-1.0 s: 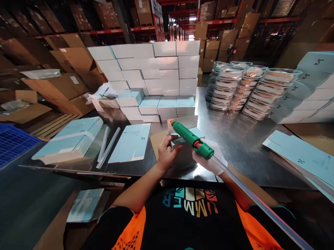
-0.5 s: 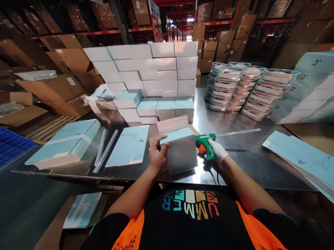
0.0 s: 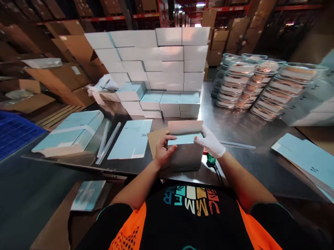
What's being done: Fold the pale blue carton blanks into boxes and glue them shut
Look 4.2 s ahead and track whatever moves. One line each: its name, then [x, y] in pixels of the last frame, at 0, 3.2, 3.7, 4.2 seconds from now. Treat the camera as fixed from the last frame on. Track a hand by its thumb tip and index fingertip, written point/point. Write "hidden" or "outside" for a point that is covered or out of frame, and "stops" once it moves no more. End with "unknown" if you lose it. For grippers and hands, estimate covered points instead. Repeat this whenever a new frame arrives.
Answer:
green hot glue gun: [210, 158] hidden [210, 145] [210, 145]
pale blue carton: [185, 144] [149, 94] stops
pale blue carton: [131, 139] [132, 138] [116, 108] [178, 142]
left hand: [177, 145]/[174, 139] [130, 136]/[119, 137] [101, 117]/[96, 117] [173, 149]/[162, 129]

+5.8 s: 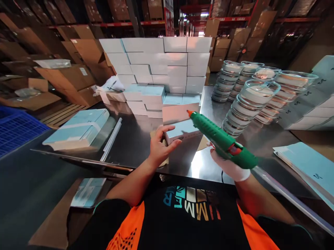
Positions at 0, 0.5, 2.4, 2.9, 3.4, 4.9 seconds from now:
green hot glue gun: [211, 137] [222, 129] [207, 145] [207, 145] hidden hidden
pale blue carton: [181, 139] [183, 139] [183, 120] [195, 145] [187, 144] [183, 142]
clear glass dish: [259, 92] [259, 92] [271, 73] [196, 136] hidden hidden
left hand: [181, 139]/[174, 128] [181, 141]/[173, 130] [171, 142]/[159, 124] [186, 163]/[180, 147] [181, 155]/[176, 140] [181, 143]/[175, 135]

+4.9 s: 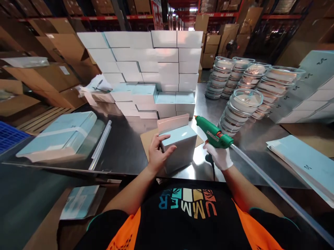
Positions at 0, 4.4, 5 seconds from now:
pale blue carton: [178, 144] [165, 95] [165, 95]
bundle of pale blue carton blanks: [60, 137] hidden [126, 151]
white paper band: [62, 131] hidden [126, 137]

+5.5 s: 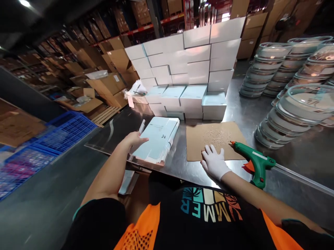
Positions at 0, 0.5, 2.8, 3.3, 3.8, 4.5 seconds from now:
pale blue carton: [158, 137] hidden [209, 147] [210, 144] [216, 152] [219, 158]
right hand: [202, 160]/[202, 153] [199, 153]/[200, 140] unknown

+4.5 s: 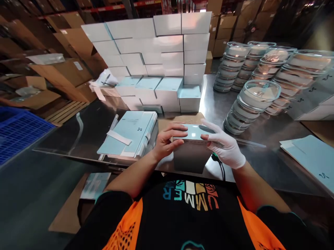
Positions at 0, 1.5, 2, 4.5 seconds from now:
pale blue carton: [189, 142] [191, 121] [194, 137] [188, 142]
clear glass dish: [260, 93] [268, 75] [194, 131] hidden
left hand: [183, 141]/[186, 136] [183, 142]/[172, 127] [188, 161]/[182, 141] [179, 135]/[177, 129]
right hand: [207, 143]/[201, 139] [294, 74]/[286, 79] [226, 142]/[230, 117] unknown

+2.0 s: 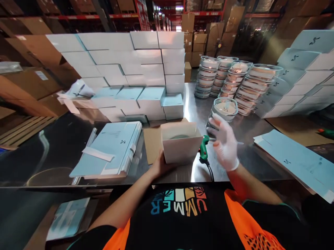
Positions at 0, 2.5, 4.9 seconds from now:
pale blue carton: [181, 142] [175, 148] [173, 96]
left hand: [177, 167]/[169, 148] [164, 143]/[162, 137] [109, 139]/[95, 138]

